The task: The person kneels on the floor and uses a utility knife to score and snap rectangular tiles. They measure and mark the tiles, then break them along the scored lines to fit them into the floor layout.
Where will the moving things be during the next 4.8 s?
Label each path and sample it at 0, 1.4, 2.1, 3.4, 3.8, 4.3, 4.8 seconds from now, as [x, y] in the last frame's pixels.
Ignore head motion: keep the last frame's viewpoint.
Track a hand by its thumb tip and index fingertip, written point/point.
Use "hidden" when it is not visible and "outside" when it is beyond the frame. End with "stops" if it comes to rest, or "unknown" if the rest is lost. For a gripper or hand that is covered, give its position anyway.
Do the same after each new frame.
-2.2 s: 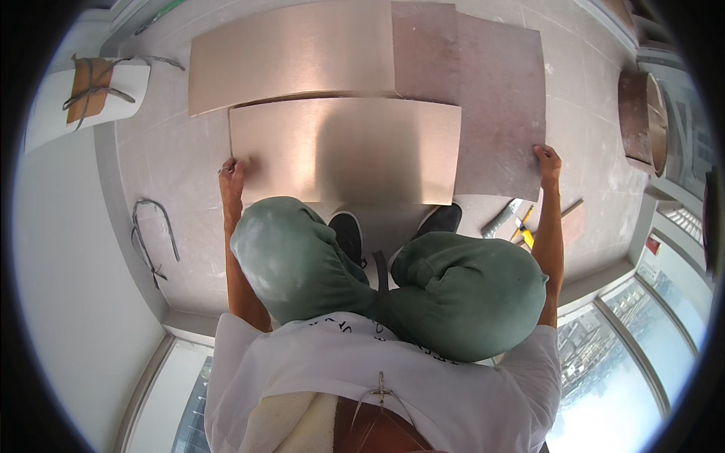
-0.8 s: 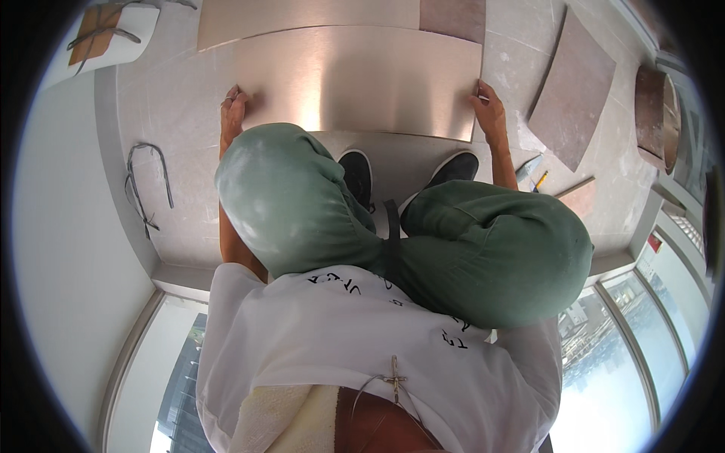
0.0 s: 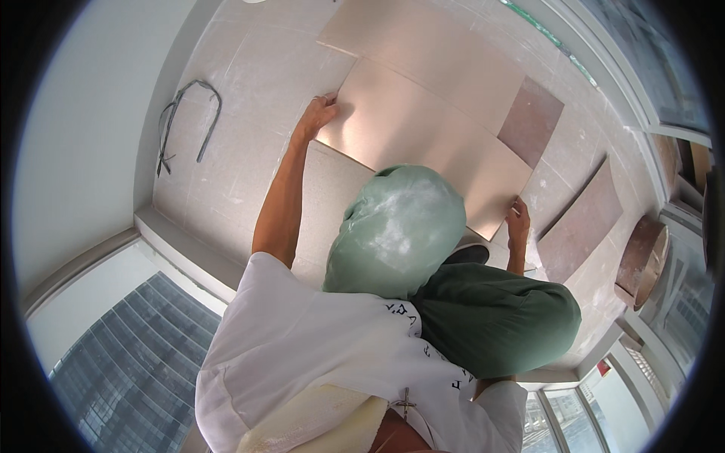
shiny copper-colored sheet: [425, 142] [420, 157] stops
shiny copper-colored sheet: [428, 54] [428, 54] [427, 56] [471, 83] [465, 81] stops
left hand: [339, 108]/[338, 96] [323, 111]/[323, 103] [317, 30]/[304, 29] [360, 53]/[348, 45] [358, 52]/[358, 46] stops
right hand: [509, 208]/[515, 197] [502, 214]/[510, 203] [496, 109]/[498, 104] [532, 142]/[539, 133] [534, 146]/[539, 137] stops

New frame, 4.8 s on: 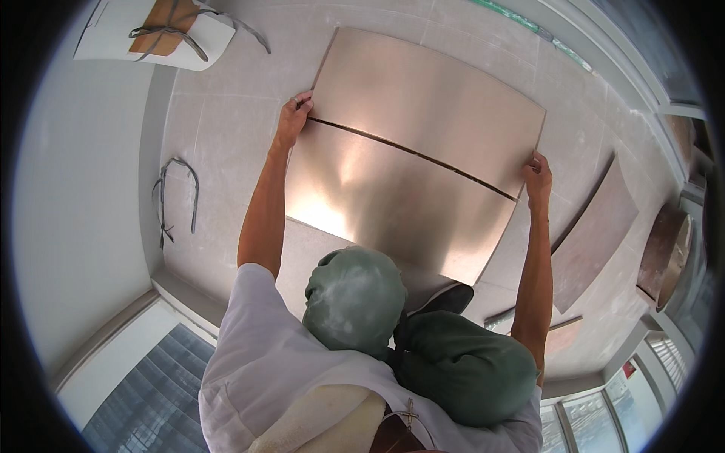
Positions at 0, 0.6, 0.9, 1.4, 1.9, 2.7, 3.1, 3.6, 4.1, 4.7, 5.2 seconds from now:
yellow pencil: [529, 326] [529, 326] [529, 326] [529, 326] [529, 326] [554, 320] [541, 227] [527, 209] [528, 209] [528, 208] [539, 207]
left hand: [311, 102]/[314, 94] [305, 100]/[309, 91] [302, 98]/[306, 89] [302, 98]/[306, 90] [299, 87]/[302, 80] [428, 132]/[440, 116] [433, 173]/[455, 142] unknown
right hand: [527, 167]/[533, 152] [521, 164]/[530, 150] [519, 161]/[529, 148] [540, 159]/[547, 143] [617, 422]/[629, 398] [559, 316]/[560, 319] [545, 228]/[543, 227] [529, 210]/[529, 209] [532, 212]/[532, 211] [531, 210]/[532, 209] [542, 208]/[541, 207]

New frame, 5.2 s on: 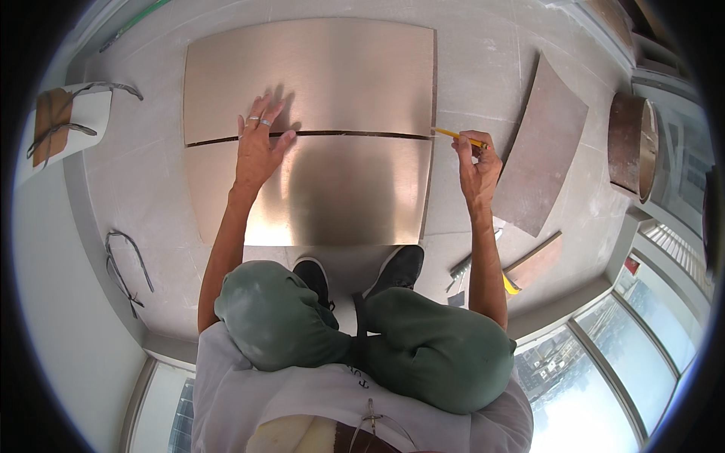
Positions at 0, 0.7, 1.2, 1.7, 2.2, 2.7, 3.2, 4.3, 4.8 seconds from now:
shiny copper-colored sheet: [308, 189] [308, 189] [308, 189] [308, 189] [308, 189] [308, 189] [308, 189] [321, 175] [310, 167]
yellow pencil: [458, 137] [338, 135] [349, 134] [324, 120] [221, 139] [224, 141] [225, 140] [437, 195] [431, 186]
left hand: [287, 134]/[280, 105] [219, 159]/[206, 143] [215, 160]/[206, 150] [217, 160]/[209, 151] [222, 161]/[212, 153] [223, 162]/[212, 154] [223, 161]/[211, 152] [207, 158]/[197, 150] [191, 180]/[184, 177]
right hand: [460, 137]/[460, 135] [333, 138]/[329, 129] [340, 139]/[337, 131] [309, 125]/[304, 119] [198, 147]/[195, 143] [199, 151]/[197, 146] [198, 149]/[197, 144] [423, 199]/[434, 191] [413, 193]/[426, 189]

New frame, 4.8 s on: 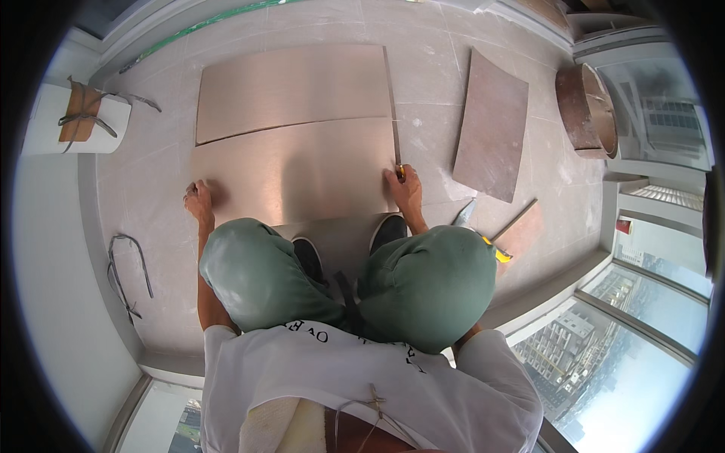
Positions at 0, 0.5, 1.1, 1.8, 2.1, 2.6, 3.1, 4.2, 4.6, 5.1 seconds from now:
shiny copper-colored sheet: [297, 173] [281, 107] [295, 89] [285, 91] [292, 93] [289, 84] [382, 63] [460, 110] stops
shiny copper-colored sheet: [294, 88] [294, 88] [294, 88] [294, 129] [294, 132] [292, 126] [440, 127] stops
yellow pencil: [401, 172] [404, 90] [395, 68] [377, 68] [381, 72] [389, 66] [491, 87] [491, 214] stops
left hand: [195, 184]/[188, 185] [166, 127]/[164, 132] [193, 93]/[195, 99] [187, 97]/[186, 105] [182, 95]/[179, 102] [174, 90]/[175, 96] [250, 10]/[248, 15] [406, 40]/[398, 27] [353, 21]/[356, 8] [277, 63]/[278, 47]
right hand: [383, 171]/[395, 170] [386, 91]/[397, 92] [377, 72]/[388, 74] [367, 73]/[378, 77] [371, 75]/[381, 82] [378, 67]/[383, 79] [477, 82]/[474, 93] [513, 202]/[515, 208] [498, 244]/[508, 268] [537, 256]/[538, 263]

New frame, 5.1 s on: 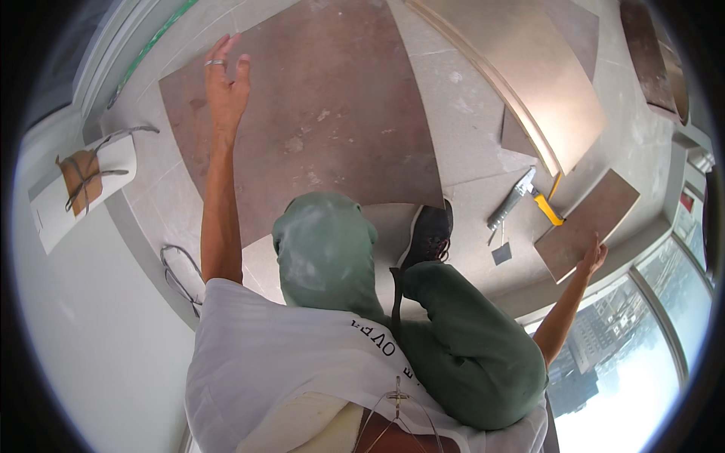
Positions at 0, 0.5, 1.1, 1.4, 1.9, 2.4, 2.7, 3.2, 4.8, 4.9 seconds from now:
large dark brown sheet: [312, 119] [297, 129] [303, 94] [322, 108] stops
small pinkish-brown sheet: [587, 224] [475, 82] [269, 165] [253, 144] [250, 142] [259, 144] [261, 136] [262, 136] [263, 139] [263, 141]
left hand: [241, 58]/[234, 38] [202, 201]/[188, 197] [180, 139]/[182, 130] [161, 164]/[155, 157] [198, 165]/[187, 166] [199, 145]/[182, 148] [202, 144]/[184, 146] stops
right hand: [597, 232]/[596, 237] [571, 129]/[575, 113] [291, 155]/[294, 146] [260, 136]/[267, 125] [299, 126]/[302, 98] [340, 167]/[337, 143] stops

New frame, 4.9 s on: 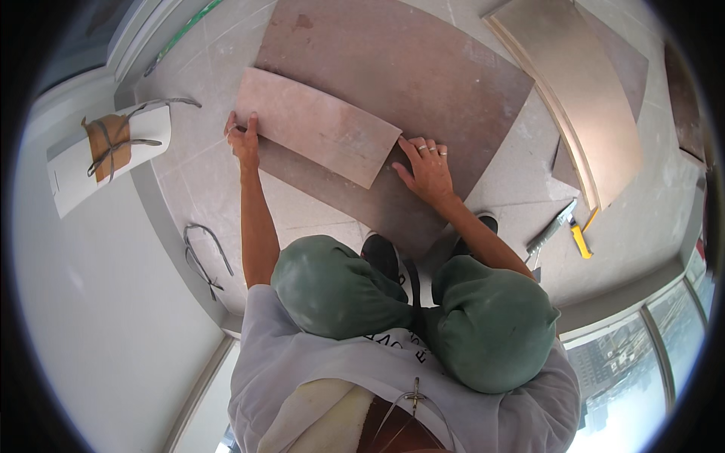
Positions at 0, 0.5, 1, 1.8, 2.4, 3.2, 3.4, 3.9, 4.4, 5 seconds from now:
left hand: [254, 114]/[232, 113] [256, 112]/[231, 111] [255, 111]/[232, 110] [255, 111]/[232, 110] [255, 111]/[232, 110] [254, 113]/[231, 111] [255, 110]/[237, 98] [293, 117]/[258, 94] [295, 123]/[256, 95] [298, 122]/[259, 96]
right hand: [397, 164]/[402, 139] [396, 146]/[403, 138] [397, 145]/[404, 137] [397, 146]/[404, 136] [395, 143]/[405, 135] [395, 144]/[402, 126] [397, 143]/[404, 126] [384, 146]/[394, 128] [397, 150]/[403, 124] [552, 228]/[566, 228]

